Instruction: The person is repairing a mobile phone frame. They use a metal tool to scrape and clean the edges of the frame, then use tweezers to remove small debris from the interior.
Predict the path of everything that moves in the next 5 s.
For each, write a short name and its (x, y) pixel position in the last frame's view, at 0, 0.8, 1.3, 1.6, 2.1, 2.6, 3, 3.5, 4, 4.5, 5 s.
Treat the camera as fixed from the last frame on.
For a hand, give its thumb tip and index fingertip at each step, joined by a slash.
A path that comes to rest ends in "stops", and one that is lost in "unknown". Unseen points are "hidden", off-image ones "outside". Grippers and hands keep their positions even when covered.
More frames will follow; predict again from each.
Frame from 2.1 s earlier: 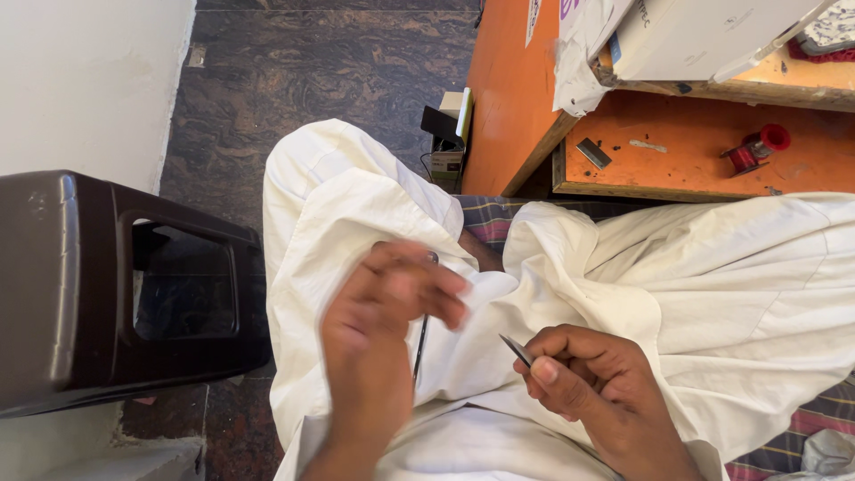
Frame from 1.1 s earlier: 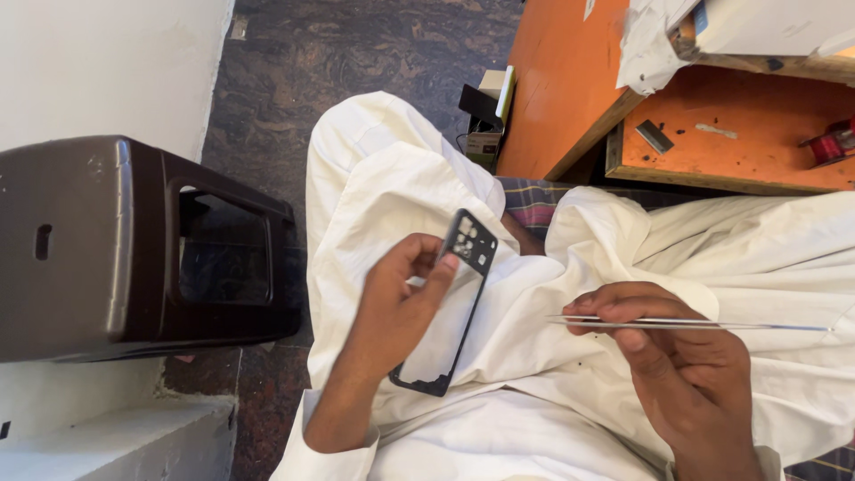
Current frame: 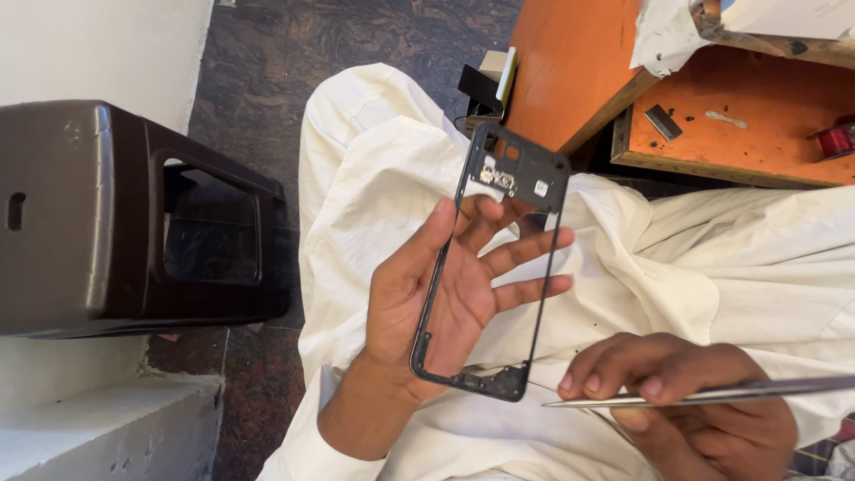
black plastic phone frame: (490, 263) (501, 275) (508, 275) (562, 252) (553, 260) (539, 256) (552, 249) (549, 264) (554, 270) (555, 273) (539, 263)
metal tweezers: (715, 395) (716, 440) (704, 459) (655, 456) (593, 452) (586, 447) (581, 454) (591, 459) (605, 457) (615, 464) (622, 462)
left hand: (432, 204)/(494, 219) (430, 221)/(509, 225) (438, 220)/(518, 222) (466, 220)/(555, 205) (529, 289)/(574, 194) (476, 259)/(537, 214) (477, 251)/(539, 218) (487, 254)/(569, 227) (506, 262)/(585, 226) (511, 266)/(586, 209) (493, 272)/(569, 211)
right hand: (635, 409)/(660, 387) (674, 462)/(688, 436) (674, 466)/(711, 442) (658, 472)/(670, 474) (645, 470)/(627, 441) (646, 468)/(612, 437) (636, 476)/(615, 439) (647, 477)/(626, 442) (653, 465)/(636, 425) (698, 442)/(632, 453) (685, 460)/(632, 453)

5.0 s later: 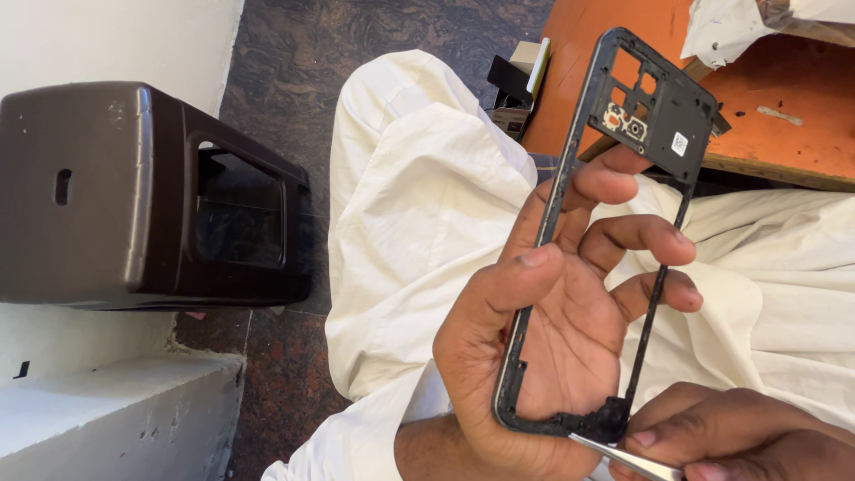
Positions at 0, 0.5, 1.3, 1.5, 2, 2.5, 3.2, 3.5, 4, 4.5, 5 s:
black plastic phone frame: (607, 247) (583, 237) (622, 259) (624, 263) (633, 272) (645, 281) (636, 280) stops
metal tweezers: (644, 465) (636, 462) (727, 448) (730, 455) (731, 478) (731, 480) (729, 460) (729, 455) (730, 446) (733, 436) (735, 428)
left hand: (530, 263)/(611, 204) (508, 261)/(585, 206) (578, 262)/(632, 239) (581, 264)/(640, 235) (589, 269)/(658, 230) (596, 275)/(665, 266) (595, 270)/(659, 258) (591, 264)/(660, 239) (591, 264)/(654, 270) (599, 266)/(665, 267) (596, 268)/(664, 257)
right hand: (711, 468)/(655, 457) (692, 462)/(637, 446) (721, 452)/(696, 434) (722, 464)/(697, 447) (717, 459)/(658, 434) (710, 461)/(678, 446) (699, 471)/(719, 461) (669, 456)/(691, 443) (653, 456)/(672, 431) (653, 448)/(669, 429) (655, 448)/(674, 425)

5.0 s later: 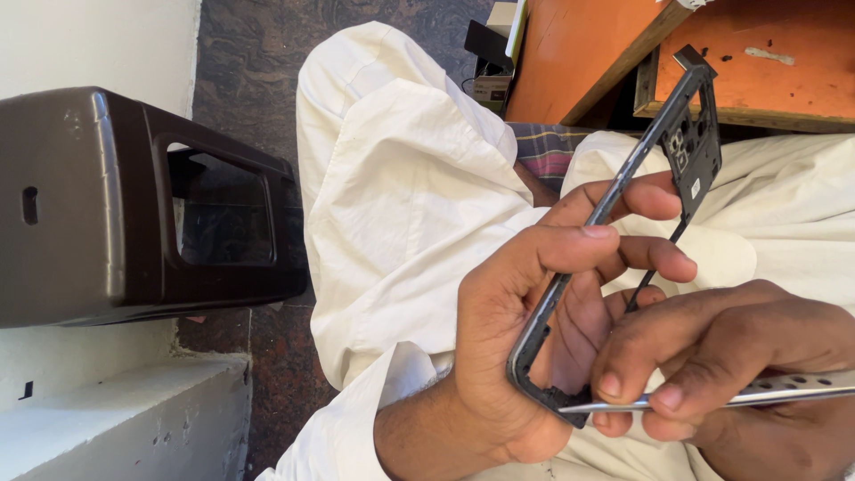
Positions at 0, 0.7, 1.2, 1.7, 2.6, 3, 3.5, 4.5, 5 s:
black plastic phone frame: (616, 250) (612, 247) (623, 248) (615, 244) (644, 275) (575, 224) (476, 205) (492, 210) (525, 214)
metal tweezers: (728, 395) (719, 407) (727, 408) (721, 414) (730, 454) (719, 411) (705, 369) (700, 429) (584, 451)
left hand: (578, 242)/(649, 223) (565, 239)/(626, 244) (584, 253)/(636, 247) (571, 260)/(620, 241) (605, 333)/(636, 299) (535, 278)/(591, 218) (456, 290)/(493, 181) (391, 272)/(481, 184) (408, 284)/(496, 212)
right hand: (649, 420)/(665, 397) (637, 424)/(657, 404) (659, 432)/(674, 407) (657, 447)/(670, 420) (629, 439)/(610, 435) (659, 427)/(681, 401) (646, 387)/(654, 373) (649, 446)/(648, 416) (640, 477)/(622, 452)

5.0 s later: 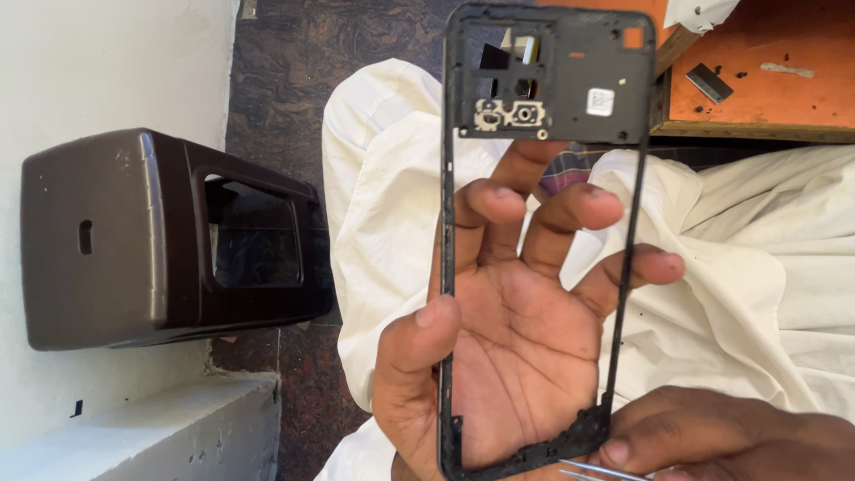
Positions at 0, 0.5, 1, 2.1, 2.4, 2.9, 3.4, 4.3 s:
black plastic phone frame: (540, 240) (519, 246) (539, 250) (544, 238) (540, 238) (553, 238) (528, 244) (546, 251)
metal tweezers: (615, 474) (584, 466) (588, 468) (732, 458) (739, 464) (721, 458) (707, 449) (686, 433)
left hand: (430, 310)/(513, 239) (418, 301)/(497, 223) (435, 305)/(518, 230) (459, 377)/(542, 271) (460, 380)/(541, 268) (471, 380)/(556, 273) (486, 348)/(539, 239) (503, 360)/(556, 245)
right hand: outside/(654, 476) (612, 447)/(601, 469) (621, 445)/(610, 472) (683, 459)/(665, 459) (676, 460)/(660, 457) (680, 460)/(661, 457) (671, 441)/(658, 443) (660, 436)/(637, 440)

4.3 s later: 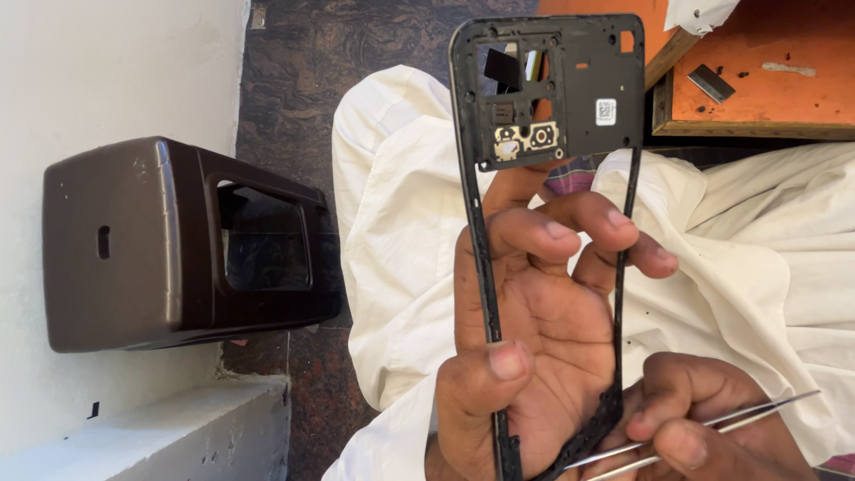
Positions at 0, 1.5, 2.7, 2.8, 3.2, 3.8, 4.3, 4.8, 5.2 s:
black plastic phone frame: (552, 247) (555, 209) (534, 211) (534, 226) (545, 199) (480, 252) (432, 281) (454, 221) (457, 205)
metal tweezers: (695, 432) (673, 353) (726, 313) (735, 306) (752, 293) (728, 299) (713, 290) (688, 278) (659, 287)
left hand: (511, 352)/(562, 243) (530, 263)/(550, 174) (541, 285)/(480, 179) (561, 294)/(529, 204) (595, 302)/(583, 275) (623, 326)/(603, 276) (595, 292)/(583, 258) (585, 275)/(584, 244) (591, 280)/(597, 243)
right hand: (669, 434)/(646, 439) (667, 343)/(638, 354) (724, 295)/(691, 269) (731, 283)/(702, 254) (750, 266)/(726, 249) (723, 270)/(694, 256) (753, 282)/(699, 267) (697, 286)/(716, 260) (678, 305)/(665, 277)

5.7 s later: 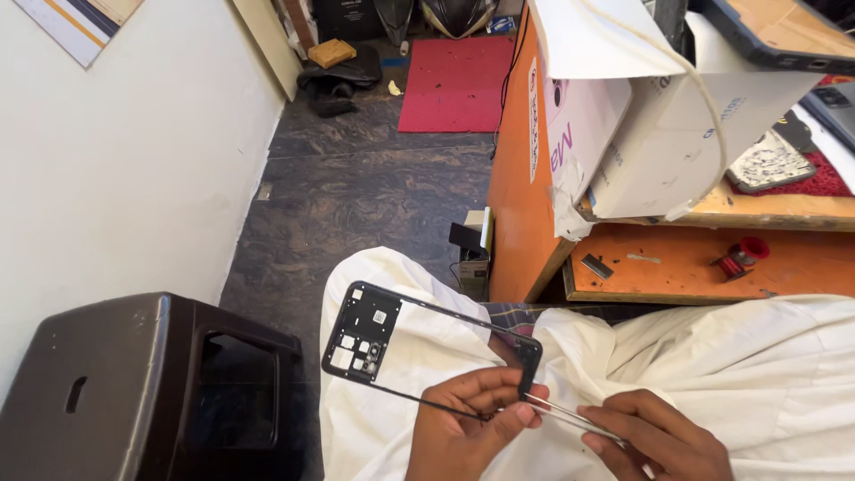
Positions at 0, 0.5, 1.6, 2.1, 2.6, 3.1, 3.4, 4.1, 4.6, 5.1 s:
black plastic phone frame: (430, 350) (432, 350) (430, 370) (432, 372) (438, 363) (449, 364) (447, 365) (473, 372) (494, 383) (481, 384)
metal tweezers: (589, 426) (582, 425) (600, 437) (611, 464) outside outside (617, 465) (619, 432) (617, 438) (627, 437)
left hand: (529, 409)/(531, 381) (532, 416)/(533, 382) (554, 456)/(549, 401) (553, 461)/(551, 404) (563, 476)/(558, 414) (569, 480)/(561, 424) outside/(558, 426) (564, 476)/(554, 440) outside/(561, 466) (551, 473)/(536, 468)
right hand: (587, 428)/(585, 402) (601, 440)/(580, 404) (606, 449)/(598, 419) (610, 476)/(608, 445) outside/(591, 459) outside/(596, 475) (617, 474)/(598, 450) (619, 443)/(611, 424) (611, 442)/(614, 431) (606, 446)/(603, 434)

